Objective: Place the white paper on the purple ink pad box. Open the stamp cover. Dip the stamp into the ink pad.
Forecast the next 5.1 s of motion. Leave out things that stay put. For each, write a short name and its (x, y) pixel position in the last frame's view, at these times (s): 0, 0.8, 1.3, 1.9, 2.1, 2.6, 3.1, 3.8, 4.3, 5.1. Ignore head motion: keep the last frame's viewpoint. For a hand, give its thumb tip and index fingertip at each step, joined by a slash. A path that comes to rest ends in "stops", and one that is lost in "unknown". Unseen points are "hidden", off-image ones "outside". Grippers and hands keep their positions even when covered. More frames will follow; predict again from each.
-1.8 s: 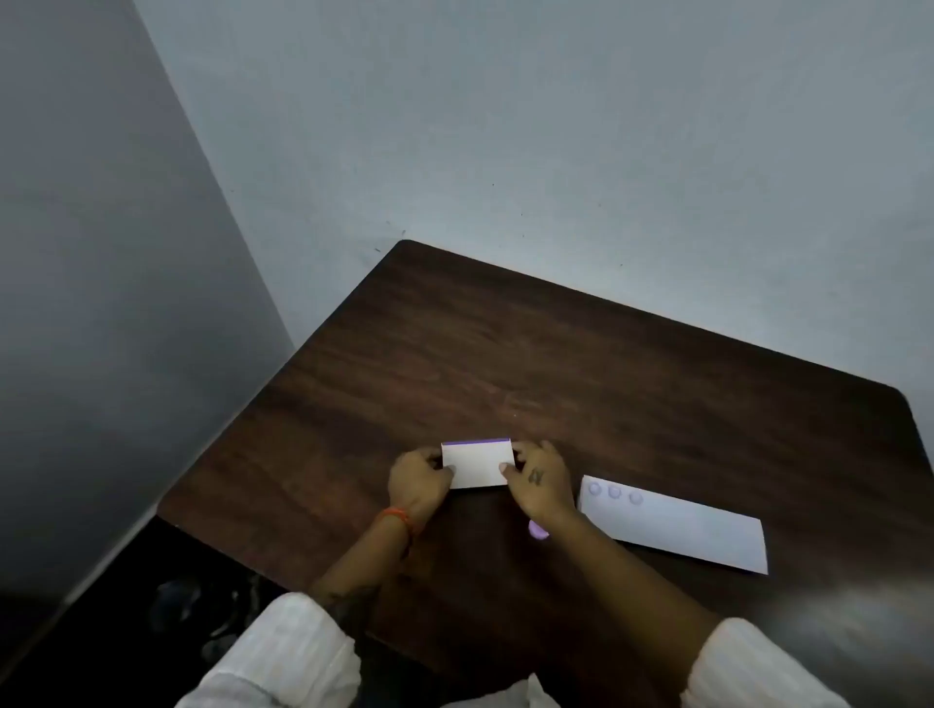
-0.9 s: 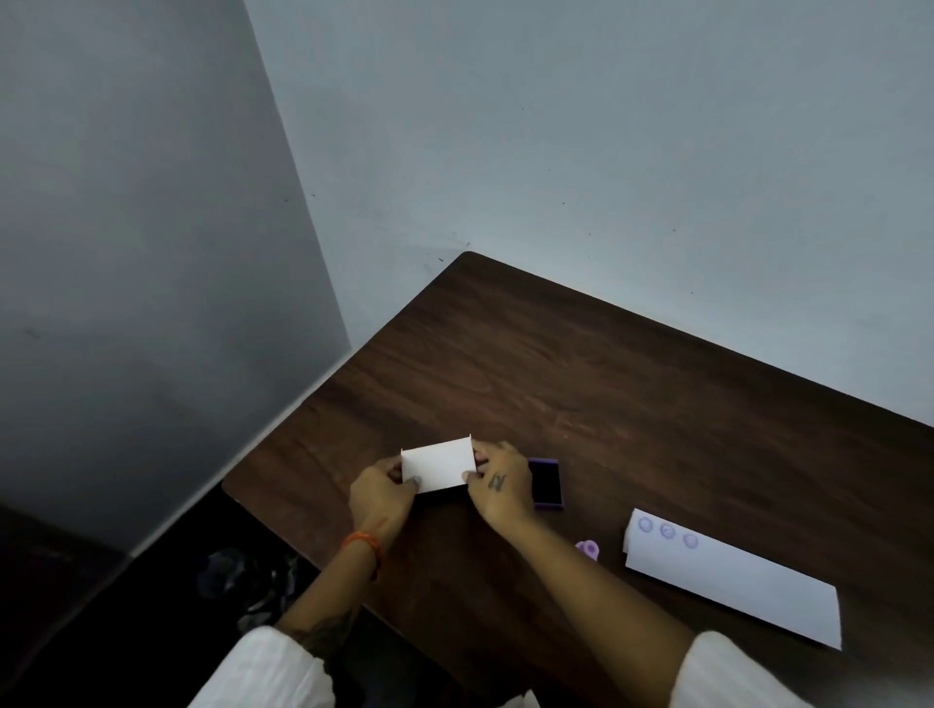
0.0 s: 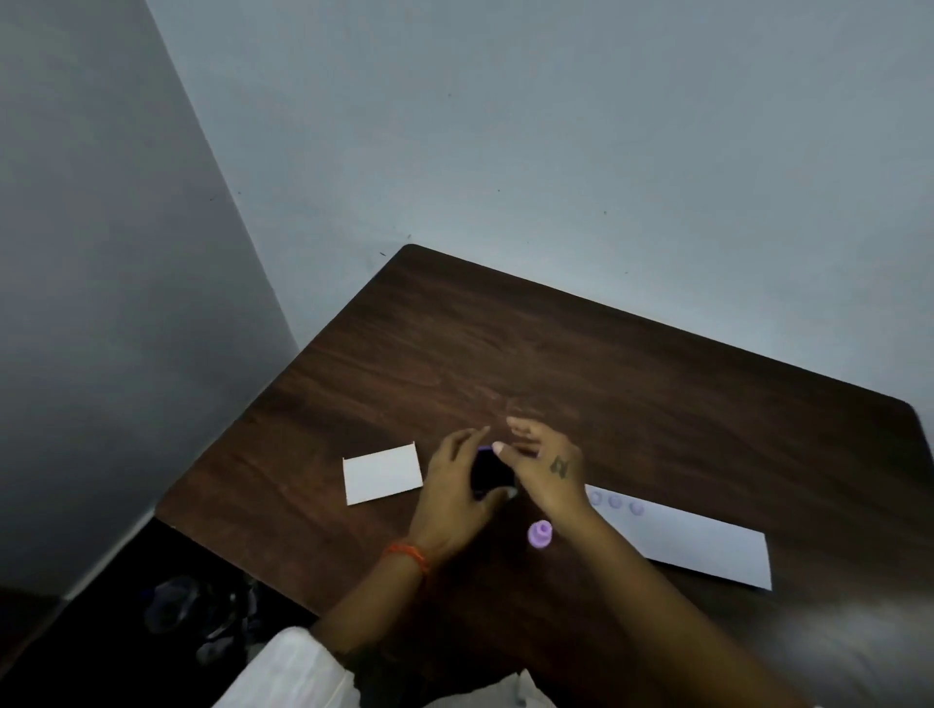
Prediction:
small lilac stamp: (540, 531) (553, 518) (554, 510) (560, 498) (560, 494) (550, 483) (529, 472) (488, 439) (463, 473) (481, 468)
round lilac stamp cap: (539, 539) (540, 523) (539, 514) (528, 517) (523, 521) (509, 525) stops
left hand: (511, 487)/(486, 423) (544, 529)/(542, 510) (541, 526)/(537, 502) (535, 532)/(530, 504) (526, 530)/(526, 505) (510, 522)/(504, 493) (464, 497)/(449, 437) (462, 492)/(455, 436) (465, 493)/(454, 436) (471, 491)/(461, 433)
right hand: (496, 444)/(506, 415) (538, 518)/(539, 512) (545, 505)/(538, 497) (559, 501)/(553, 491) (563, 502)/(552, 490) (556, 496)/(546, 474) (536, 484)/(523, 462) (493, 452)/(491, 431) (464, 480)/(458, 454) (485, 462)/(480, 453)

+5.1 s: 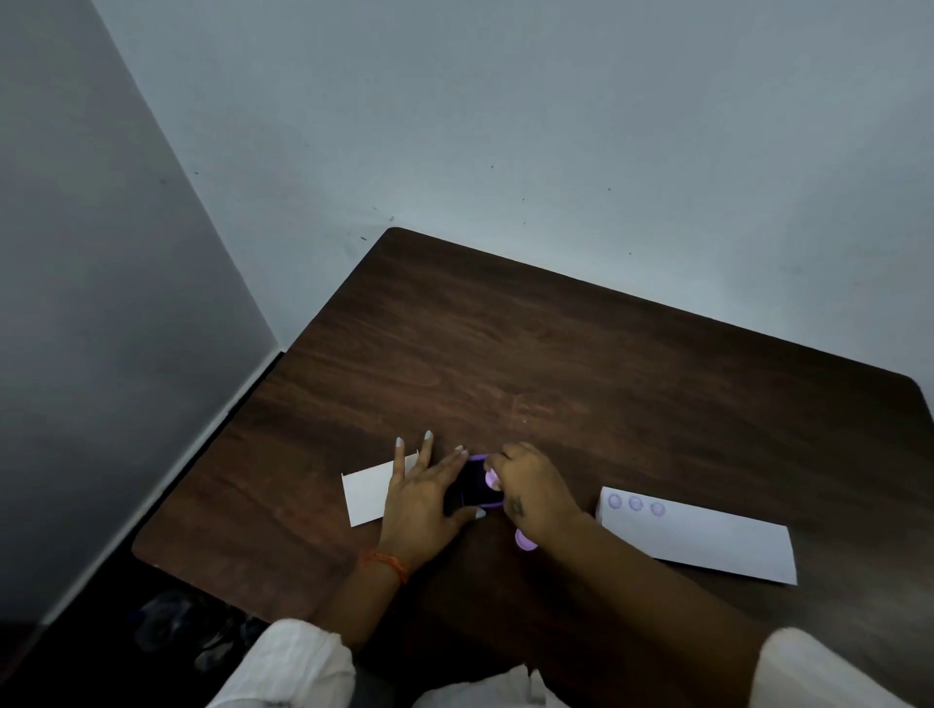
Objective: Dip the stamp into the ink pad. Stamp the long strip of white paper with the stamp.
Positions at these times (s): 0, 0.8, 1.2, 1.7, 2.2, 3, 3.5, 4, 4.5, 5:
small lilac stamp: (495, 479) (505, 478) (513, 473) (515, 467) (500, 482) (606, 471) (709, 504) (704, 509) (680, 507) (672, 510)
left hand: (484, 502)/(469, 439) (484, 502)/(469, 438) (484, 502)/(469, 439) (484, 502)/(468, 439) (483, 502)/(468, 438) (507, 499)/(482, 428) (639, 537)/(629, 467) (635, 521)/(633, 463) (630, 522)/(625, 471) (629, 524)/(624, 472)
right hand: (498, 470)/(490, 459) (509, 473)/(497, 455) (516, 467)/(508, 456) (521, 456)/(518, 460) (508, 488)/(496, 459) (609, 477)/(600, 462) (714, 506)/(699, 494) (701, 506)/(700, 499) (677, 512)/(673, 489) (669, 517)/(667, 486)

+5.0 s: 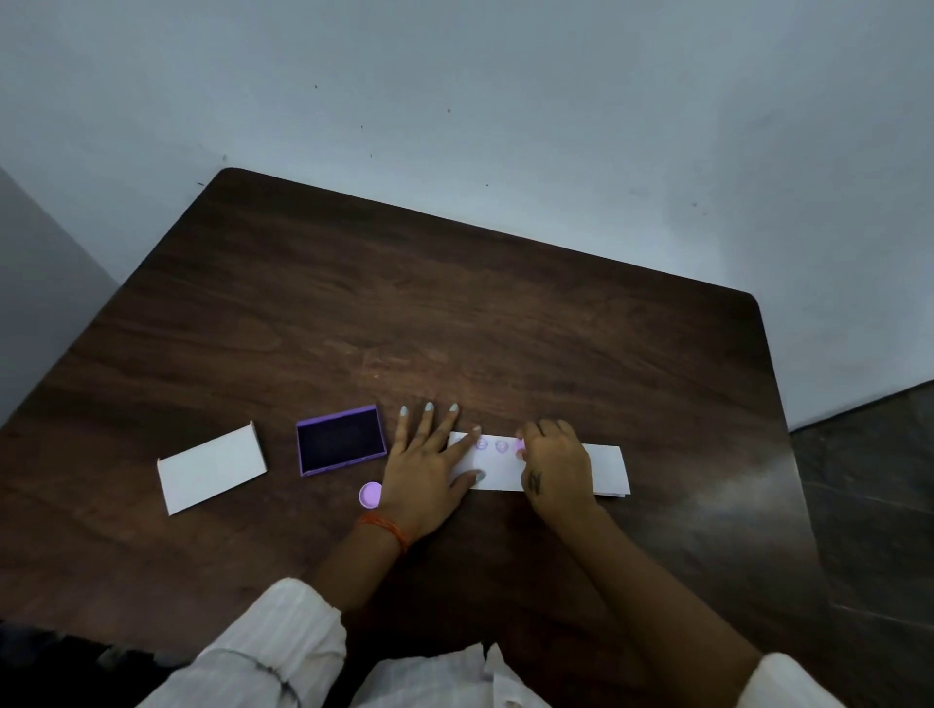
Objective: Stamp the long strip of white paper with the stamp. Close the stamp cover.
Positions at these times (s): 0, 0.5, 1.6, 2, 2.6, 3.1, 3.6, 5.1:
small lilac stamp: (522, 447) (522, 447) (542, 487) (524, 483) (428, 486) (437, 489) (434, 488) (399, 480)
round lilac stamp cap: (371, 495) (371, 495) (372, 493) (382, 491) (402, 494) (417, 495) (414, 492) (395, 485)
left hand: (479, 466)/(477, 416) (480, 465)/(479, 415) (390, 503)/(372, 467) (397, 493)/(389, 464) (424, 508)/(416, 464) (424, 516)/(416, 470) (419, 513)/(419, 480) (373, 505)/(362, 461)
right hand: (519, 454)/(519, 424) (516, 455)/(516, 424) (544, 489)/(531, 481) (529, 489)/(514, 477) (419, 486)/(420, 472) (426, 493)/(419, 476) (427, 494)/(422, 470) (395, 476)/(391, 478)

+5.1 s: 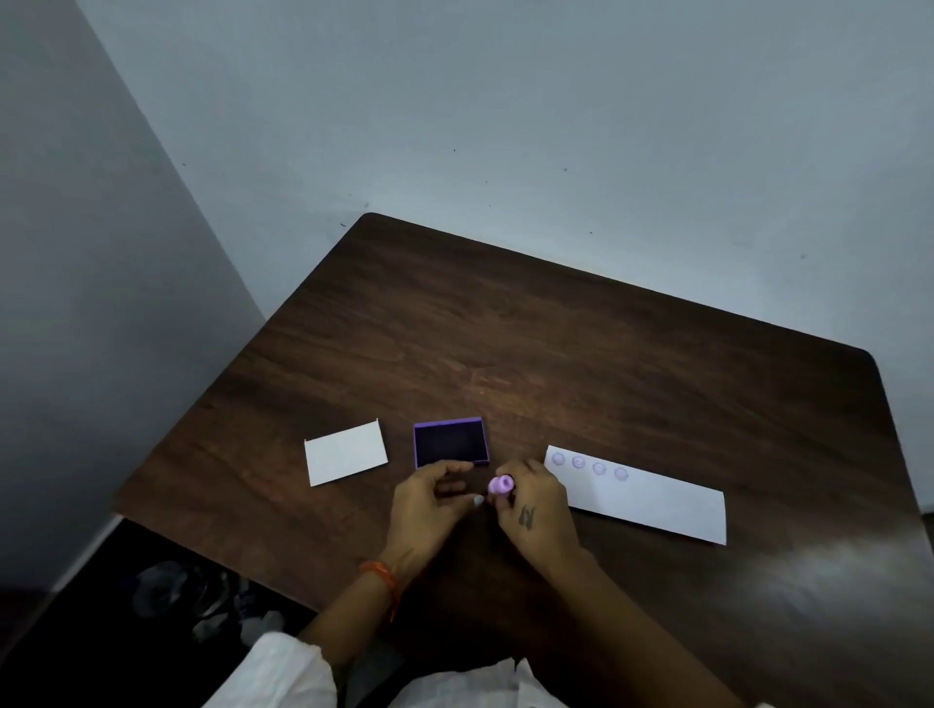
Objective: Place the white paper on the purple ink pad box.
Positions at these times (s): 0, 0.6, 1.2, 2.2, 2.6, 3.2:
white rectangular ink pad cover: (346, 453) (346, 453) (347, 450) (450, 447) stops
left hand: (480, 502)/(472, 462) (365, 440)/(346, 412) (338, 461)/(305, 441) (442, 459)/(417, 432) (441, 464)/(415, 437) (416, 451)/(409, 428)
right hand: (499, 480)/(495, 482) (409, 433)/(430, 398) (366, 473)/(373, 425) (472, 449)/(488, 416) (473, 453)/(488, 421) (471, 446)/(486, 413)

